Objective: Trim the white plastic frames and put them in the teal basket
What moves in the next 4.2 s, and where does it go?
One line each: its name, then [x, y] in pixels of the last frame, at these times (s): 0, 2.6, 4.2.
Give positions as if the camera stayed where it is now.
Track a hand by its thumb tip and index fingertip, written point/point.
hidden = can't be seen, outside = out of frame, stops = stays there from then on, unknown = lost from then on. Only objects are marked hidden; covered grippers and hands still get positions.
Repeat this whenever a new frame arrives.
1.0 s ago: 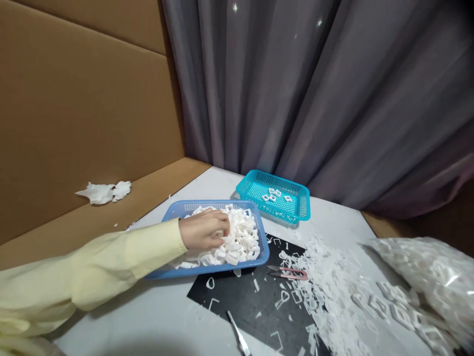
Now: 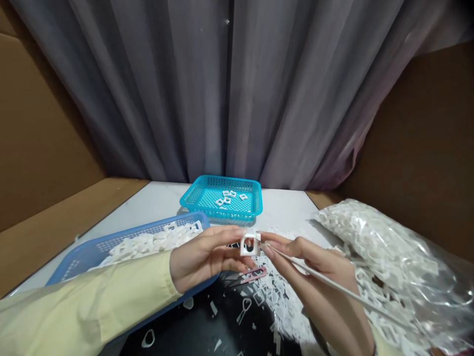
white plastic frame: [250, 245] [209, 250] hidden
white-wrapped craft knife: [337, 287] hidden [229, 249]
left hand: [246, 233]/[252, 241] [214, 248]/[208, 255] [95, 319]/[127, 264]

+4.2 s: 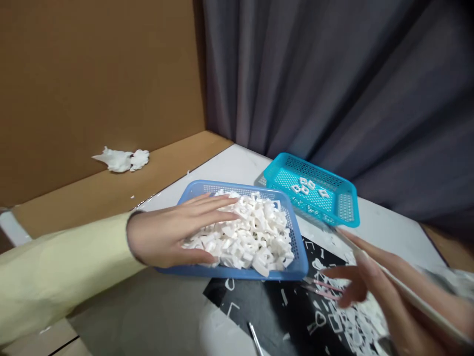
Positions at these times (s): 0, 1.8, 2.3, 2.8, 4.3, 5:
white plastic frame: hidden hidden [194, 225] hidden [386, 264] [359, 262]
white-wrapped craft knife: [400, 287] [226, 233] [243, 264] hidden outside outside
left hand: [213, 252]/[237, 217] [181, 211]/[189, 209] [190, 203]/[204, 199] [250, 208]/[266, 208] [389, 267]/[375, 248] [381, 258]/[359, 248]
right hand: [364, 274]/[344, 235] [208, 242]/[186, 229] [226, 259]/[195, 224] unknown

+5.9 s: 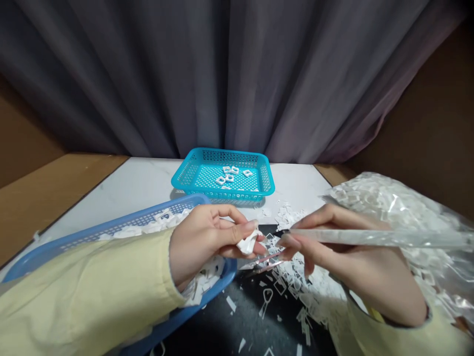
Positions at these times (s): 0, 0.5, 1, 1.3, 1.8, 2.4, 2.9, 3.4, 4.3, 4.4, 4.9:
white plastic frame: [249, 241] [248, 241] [247, 241] [246, 242] [250, 256] [248, 247] [247, 247] [247, 248] stops
white-wrapped craft knife: [374, 238] [358, 293] [315, 300] [287, 308] [331, 283] [354, 292] [333, 299] [298, 326] [349, 246] [349, 247] [350, 269]
left hand: [264, 226]/[250, 230] [262, 224]/[249, 230] [261, 224]/[247, 229] [260, 225]/[248, 231] [268, 241]/[253, 246] [264, 230]/[251, 238] [265, 233]/[251, 238] [262, 229]/[252, 240] [263, 232]/[252, 242] stops
right hand: [290, 241]/[293, 238] [281, 255]/[289, 272] [280, 259]/[273, 270] [273, 265]/[262, 265] [287, 231]/[284, 238] [282, 258]/[286, 273] [283, 259]/[277, 272] [279, 282]/[266, 275] [277, 246]/[291, 260] [278, 248]/[295, 263] [277, 256]/[288, 271]

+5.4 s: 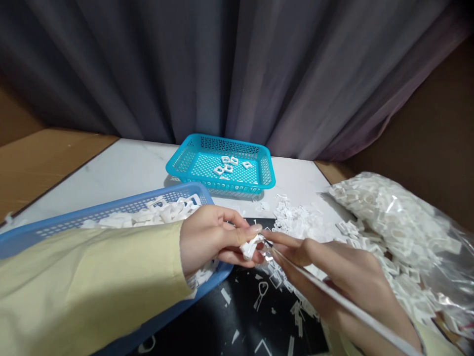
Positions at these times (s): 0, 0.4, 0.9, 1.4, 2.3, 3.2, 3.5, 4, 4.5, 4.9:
white plastic frame: [250, 246] [250, 246] [248, 241] [250, 253] [245, 247] [244, 237] [244, 238] [243, 241] [241, 248] [240, 253]
white-wrapped craft knife: [344, 302] [333, 305] [288, 323] [333, 260] [307, 226] [337, 282] [333, 281] stops
pink thread snips: hidden hidden hidden hidden [284, 210] [278, 234] [277, 235] [276, 238] [275, 244] [273, 248]
left hand: [267, 230]/[253, 236] [267, 230]/[253, 237] [260, 228]/[253, 234] [273, 239]/[257, 247] [271, 235]/[255, 242] [266, 220]/[255, 229] [262, 221]/[256, 230] [263, 226]/[256, 241] [267, 235]/[257, 251] [270, 238]/[256, 253]
right hand: [287, 265]/[278, 267] [285, 263]/[275, 269] [277, 271]/[259, 254] [286, 224]/[278, 213] [289, 217]/[285, 222] [294, 250]/[288, 228] [291, 251]/[286, 229] [292, 251]/[287, 230] [290, 257]/[283, 237] [289, 260]/[283, 241]

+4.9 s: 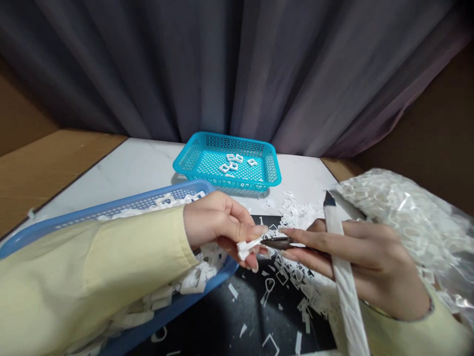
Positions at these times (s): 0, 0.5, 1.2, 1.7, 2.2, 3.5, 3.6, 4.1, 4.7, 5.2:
white plastic frame: [248, 247] [246, 255] [244, 260] [245, 261] [245, 260] [246, 257] stops
white-wrapped craft knife: [344, 277] [341, 278] [336, 279] [337, 279] [336, 279] [337, 280] [336, 280] [333, 279] [332, 279] [329, 279]
pink thread snips: [281, 243] [277, 250] [273, 256] stops
left hand: [279, 233]/[264, 248] [275, 243]/[262, 257] [274, 249]/[263, 264] [274, 251]/[261, 265] [272, 252]/[260, 264] [274, 247]/[258, 262] [274, 247]/[259, 261] [273, 247]/[262, 264] [271, 248]/[260, 264] [268, 250]/[263, 263]
right hand: [298, 255]/[292, 236] [296, 261]/[285, 240] [292, 268]/[280, 249] [290, 268]/[278, 246] [291, 268]/[281, 246] [288, 266]/[278, 247] stops

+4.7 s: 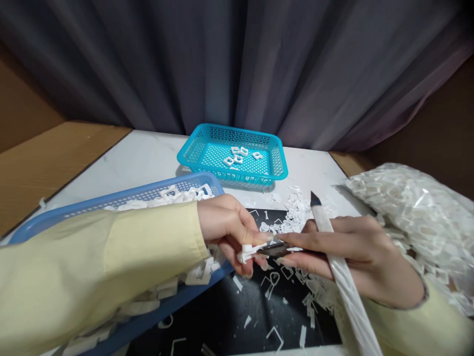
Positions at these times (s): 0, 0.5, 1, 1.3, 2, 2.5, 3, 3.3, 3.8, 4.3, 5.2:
white plastic frame: [251, 251] [251, 249] [251, 248] [252, 245] [254, 242] [254, 236] [256, 234] [255, 234] [270, 235] [288, 219] [279, 221]
white-wrapped craft knife: [342, 277] [338, 277] [335, 276] [334, 276] [325, 275] [341, 274] [305, 268] [301, 252] [322, 263] [346, 270] [340, 255]
pink thread snips: [278, 249] [278, 248] [276, 247] [276, 245] [271, 243] [278, 244] [273, 255] [286, 267] stops
left hand: [276, 242]/[263, 258] [272, 244]/[267, 257] [273, 235]/[265, 255] [273, 235]/[266, 253] [277, 239]/[264, 244] [277, 233]/[264, 241] [279, 223]/[263, 235] [276, 234]/[264, 234] [291, 229]/[277, 231] [287, 230]/[280, 212] [280, 226]/[287, 219]
right hand: [293, 264]/[281, 243] [290, 262]/[279, 243] [290, 263]/[278, 239] [289, 258]/[277, 238] [286, 255]/[277, 237] [296, 257]/[286, 234] [280, 263]/[277, 254] [275, 259]/[275, 235] [284, 241]/[281, 232] [308, 231]/[306, 231] [292, 216]/[293, 236]

